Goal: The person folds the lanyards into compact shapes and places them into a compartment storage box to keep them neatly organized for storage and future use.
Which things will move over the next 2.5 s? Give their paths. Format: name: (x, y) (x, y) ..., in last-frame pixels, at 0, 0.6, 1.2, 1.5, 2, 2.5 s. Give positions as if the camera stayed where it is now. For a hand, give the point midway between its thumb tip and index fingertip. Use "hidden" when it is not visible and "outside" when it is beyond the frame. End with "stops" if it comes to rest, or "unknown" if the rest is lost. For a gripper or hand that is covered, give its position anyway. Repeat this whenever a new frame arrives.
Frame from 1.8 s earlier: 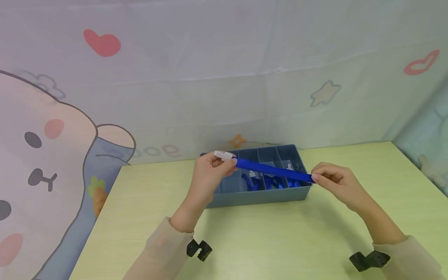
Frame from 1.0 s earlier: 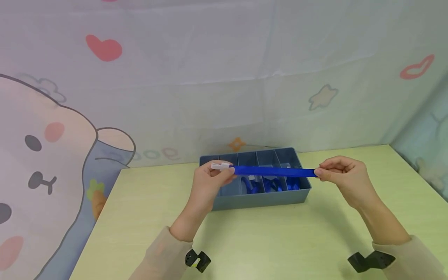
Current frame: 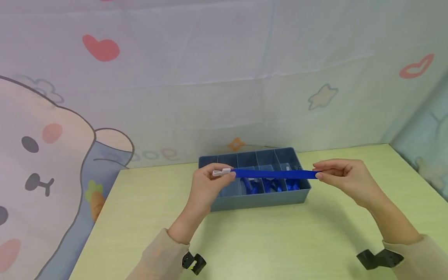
right hand: (308, 170) (309, 171) (309, 169) (312, 169) (322, 169) (310, 168)

